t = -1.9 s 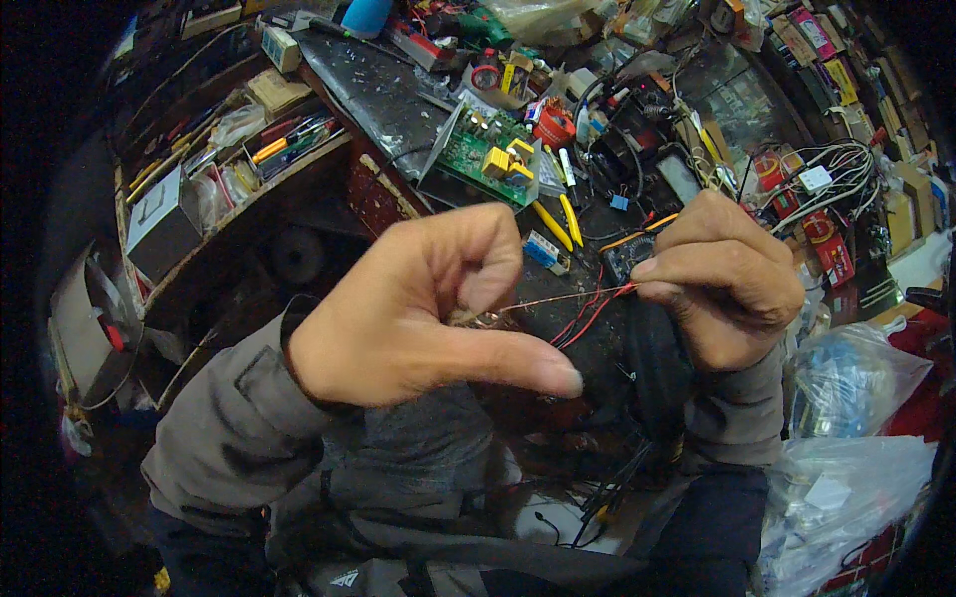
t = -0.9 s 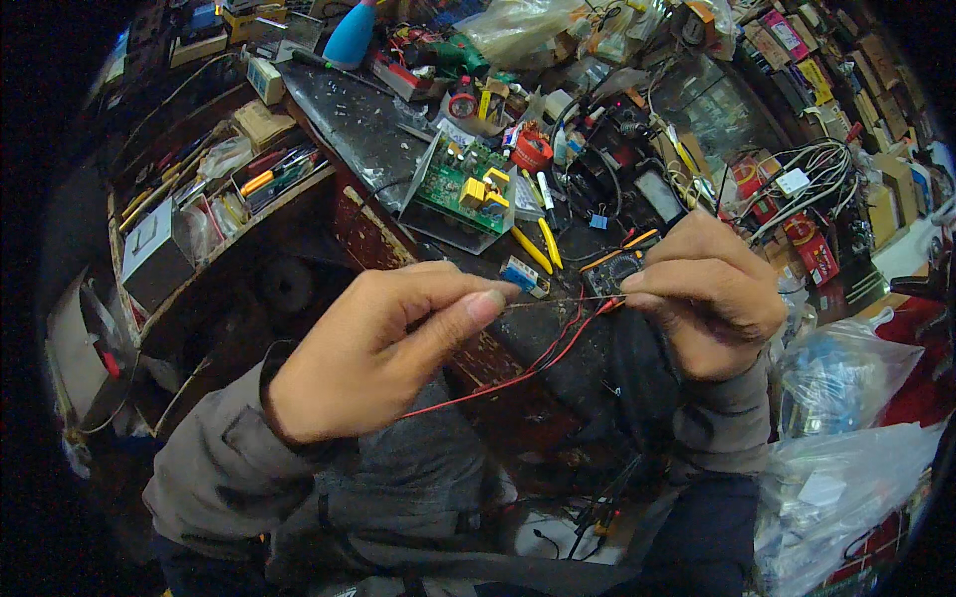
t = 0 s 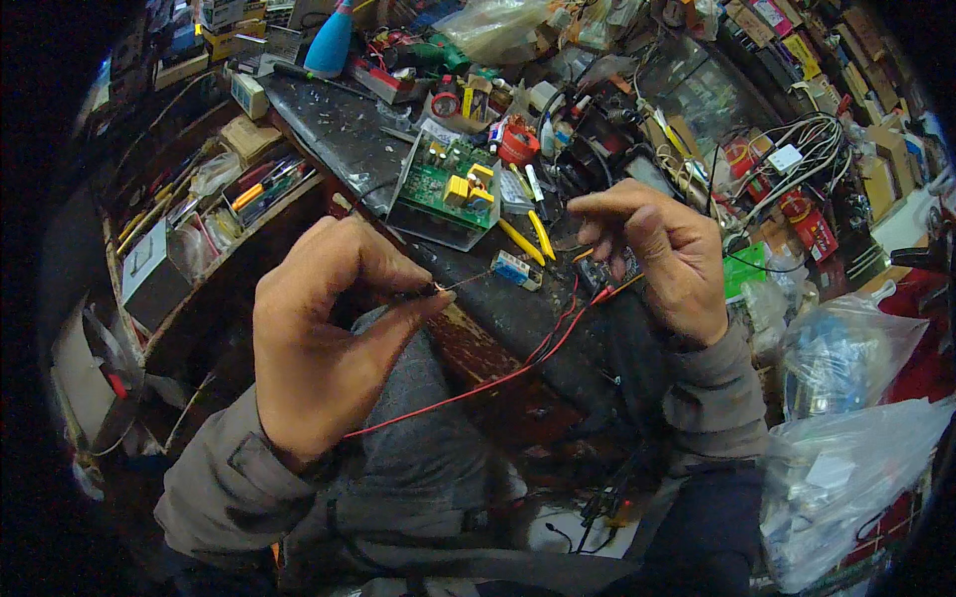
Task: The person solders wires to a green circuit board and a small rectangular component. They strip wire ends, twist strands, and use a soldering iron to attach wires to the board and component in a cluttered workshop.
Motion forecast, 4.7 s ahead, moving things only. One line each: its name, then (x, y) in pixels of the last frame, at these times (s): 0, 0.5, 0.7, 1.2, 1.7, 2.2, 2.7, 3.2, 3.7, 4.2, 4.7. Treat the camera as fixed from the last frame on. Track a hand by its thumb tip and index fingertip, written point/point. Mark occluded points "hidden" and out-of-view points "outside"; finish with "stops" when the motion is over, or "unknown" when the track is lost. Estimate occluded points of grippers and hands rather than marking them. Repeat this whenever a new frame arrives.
thin twisted copper wire: (460, 282) (403, 318) (412, 310) (469, 295) (489, 301) (493, 272) (490, 300) (512, 287) (503, 280) (493, 283) (508, 285)
black soldering iron: hidden hidden hidden hidden hidden hidden hidden hidden (631, 237) (606, 242) (598, 247)
left hand: (427, 304)/(407, 289) (408, 341)/(399, 302) (407, 341)/(406, 316) (446, 323)/(448, 301) (496, 324)/(492, 302) (471, 279)/(466, 286) (467, 297)/(459, 296) (496, 289)/(488, 282) (494, 279)/(485, 279) (483, 273)/(468, 277) (499, 289)/(489, 277)
right hand: (621, 218)/(578, 215) (544, 262)/(552, 240) (524, 282)/(531, 243) (522, 299)/(515, 228) (507, 289)/(503, 285) (595, 177)/(589, 184) (638, 105)/(632, 113) (750, 147)/(734, 138) (660, 199)/(650, 204) (627, 231)/(622, 229) (620, 237)/(612, 235)

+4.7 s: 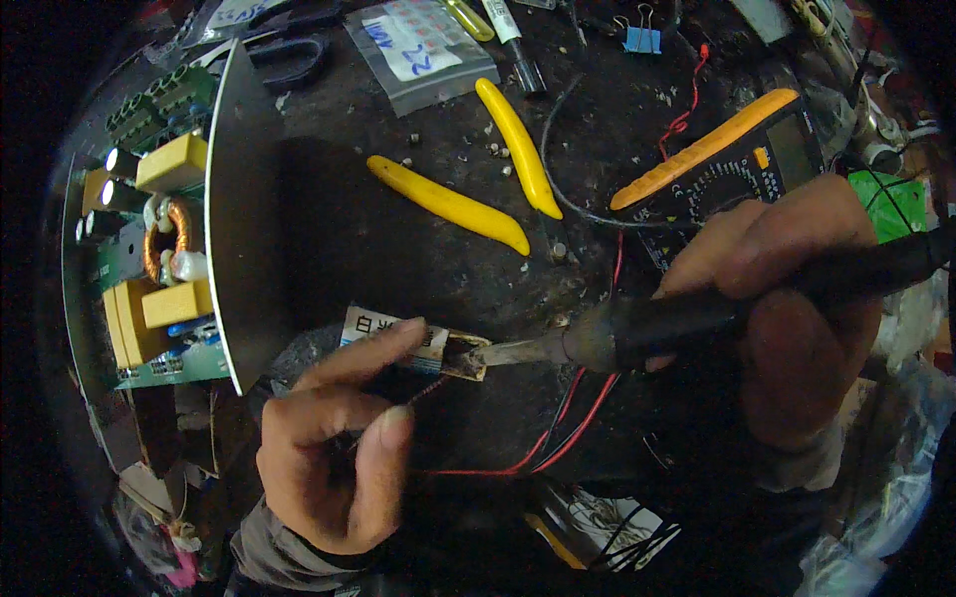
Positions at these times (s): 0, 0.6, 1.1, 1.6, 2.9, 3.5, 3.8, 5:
thin twisted copper wire: (420, 394) (441, 407) (433, 394) (434, 389) (431, 392) (400, 434) stops
black soldering iron: (702, 318) (738, 328) (720, 320) (718, 335) (707, 376) (706, 419) (693, 422) (699, 399)
left hand: (396, 424)/(361, 408) (401, 429)/(379, 425) (421, 414)/(394, 415) (425, 409)/(398, 412) (429, 413)/(396, 419) (431, 415)/(393, 419) (435, 413)/(397, 417) (427, 412)/(396, 416)
right hand: (796, 324)/(763, 254) (835, 309)/(789, 254) (806, 313)/(767, 249) (778, 339)/(758, 262) (746, 469)/(773, 350) (724, 485)/(791, 442) (690, 497)/(739, 439) (694, 478)/(714, 411)

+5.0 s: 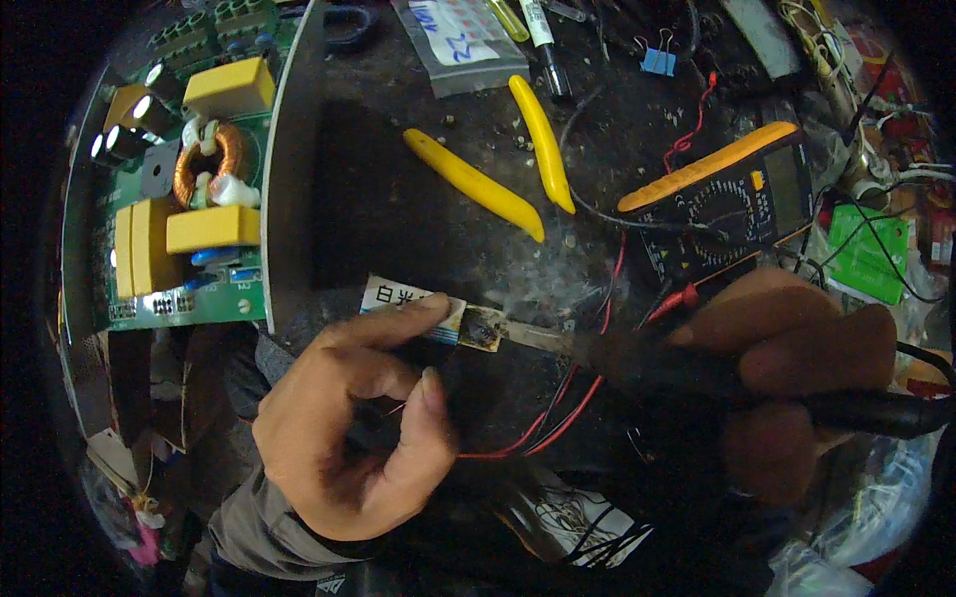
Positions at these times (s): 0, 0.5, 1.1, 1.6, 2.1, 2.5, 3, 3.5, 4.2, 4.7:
thin twisted copper wire: (403, 406) (403, 407) (442, 362) (444, 362) (444, 362) (439, 365) (438, 369) (435, 373) (429, 372) (407, 376)
black soldering iron: (702, 376) (697, 384) (700, 375) (700, 376) (702, 369) (701, 344) (704, 347) (704, 345) (726, 347) (749, 335)
left hand: (434, 385)/(404, 386) (430, 381)/(401, 386) (435, 378)/(405, 383) (437, 379)/(407, 384) (437, 380)/(407, 385) (432, 385)/(403, 388) (432, 389)/(403, 389) (426, 394)/(395, 394) (382, 396)/(362, 382) (356, 393)/(344, 372)
right hand: (696, 450)/(716, 386) (695, 448)/(717, 378) (706, 440)/(726, 360) (718, 430)/(740, 344) (737, 416)/(756, 322) (727, 343)/(693, 302) (751, 338)/(681, 275) (760, 379)/(769, 304) (849, 379)/(836, 310) (883, 340)/(840, 287)

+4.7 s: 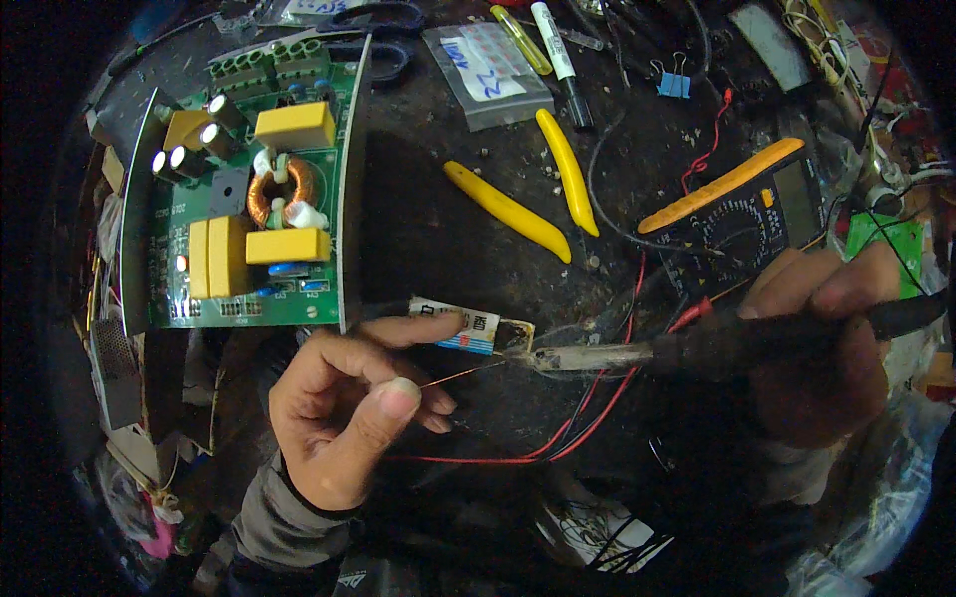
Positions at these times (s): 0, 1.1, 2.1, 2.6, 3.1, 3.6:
thin twisted copper wire: (448, 378) (467, 373) (469, 373) (459, 380) (387, 428) (370, 551)
black soldering iron: (747, 340) (733, 349) (720, 353) (745, 340) (894, 155) hidden
left hand: (402, 390)/(391, 374) (435, 391)/(415, 389) (446, 391)/(428, 386) (427, 395)/(410, 388) (327, 444)/(340, 433) (305, 552)/(327, 537)
right hand: (872, 340)/(831, 293) (821, 352)/(793, 300) (815, 358)/(787, 303) (855, 343)/(814, 290) unknown

